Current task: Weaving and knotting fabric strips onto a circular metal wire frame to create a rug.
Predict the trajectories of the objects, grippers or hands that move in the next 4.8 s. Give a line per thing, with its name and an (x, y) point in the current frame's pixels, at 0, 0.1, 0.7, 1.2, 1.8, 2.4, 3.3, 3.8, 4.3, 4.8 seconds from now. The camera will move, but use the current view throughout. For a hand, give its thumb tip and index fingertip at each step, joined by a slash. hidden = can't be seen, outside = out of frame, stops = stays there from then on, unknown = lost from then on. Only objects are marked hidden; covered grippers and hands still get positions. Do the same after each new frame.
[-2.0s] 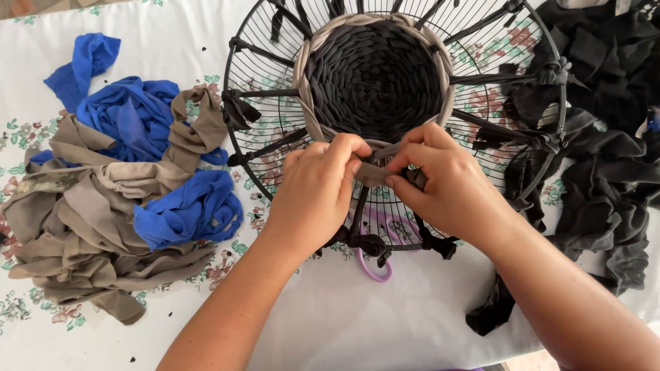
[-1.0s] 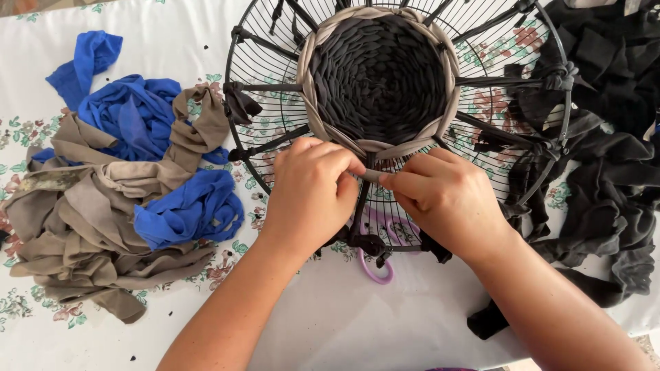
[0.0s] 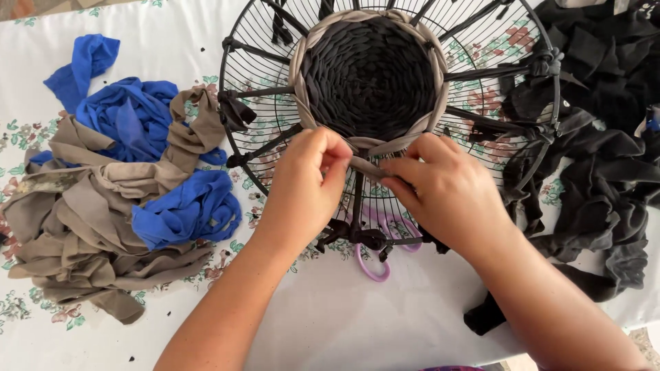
left hand: (343, 160)/(341, 155) (345, 166)/(345, 158) (328, 155)/(332, 146) (343, 177)/(348, 176) (345, 184)/(342, 185) (347, 185)/(347, 187) (359, 181)/(363, 179) (358, 177)/(362, 173) (348, 180)/(355, 176) (349, 175)/(351, 169)
right hand: (387, 182)/(388, 169) (393, 175)/(395, 169) (395, 207)/(388, 204) (379, 175)/(372, 163) (371, 191)/(371, 165) (395, 170)/(394, 147) (408, 176)/(405, 168) (392, 171)/(388, 157) (387, 183)/(385, 183) (385, 178)/(392, 181)

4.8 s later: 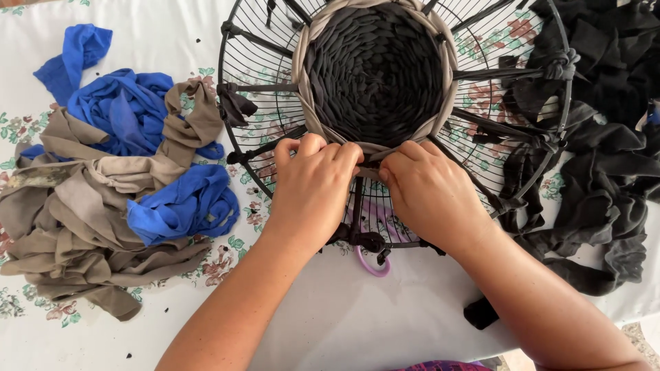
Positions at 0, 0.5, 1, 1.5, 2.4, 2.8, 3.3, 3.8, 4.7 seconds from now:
taupe fabric weaving strip: (370, 171) (366, 173) (380, 171) (391, 178) (409, 164) (406, 176) (421, 167) (393, 178) (406, 190)
left hand: (348, 170)/(351, 164) (342, 174)/(354, 167) (357, 171)/(367, 162) (368, 186)/(372, 182) (379, 193)/(374, 165) (283, 166)/(305, 132) (390, 225)/(369, 197) (398, 228)/(387, 193) (379, 178)/(385, 167)
right hand: (385, 173)/(393, 175) (378, 185)/(379, 177) (402, 169)/(407, 183) (397, 162)/(394, 149) (450, 150)/(455, 164) (420, 160)/(421, 142) (433, 149)/(443, 132) (396, 193)/(390, 137) (416, 176)/(415, 167)

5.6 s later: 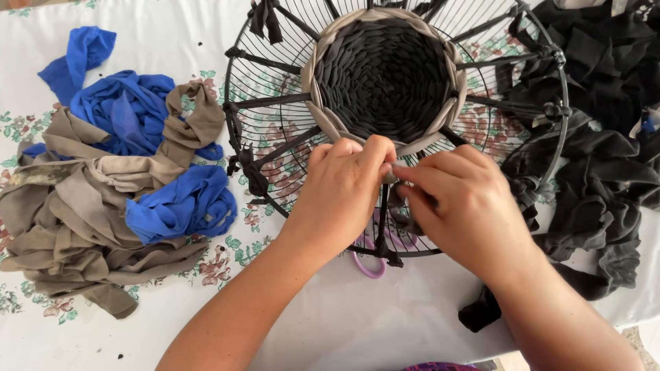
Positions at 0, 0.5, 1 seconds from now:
taupe fabric weaving strip: (397, 188) (414, 194) (420, 208)
left hand: (382, 171)/(386, 161) (385, 183)/(397, 161) (402, 189)/(390, 184)
right hand: (407, 194)/(399, 171) (421, 170)/(412, 160) (474, 180)/(452, 175)

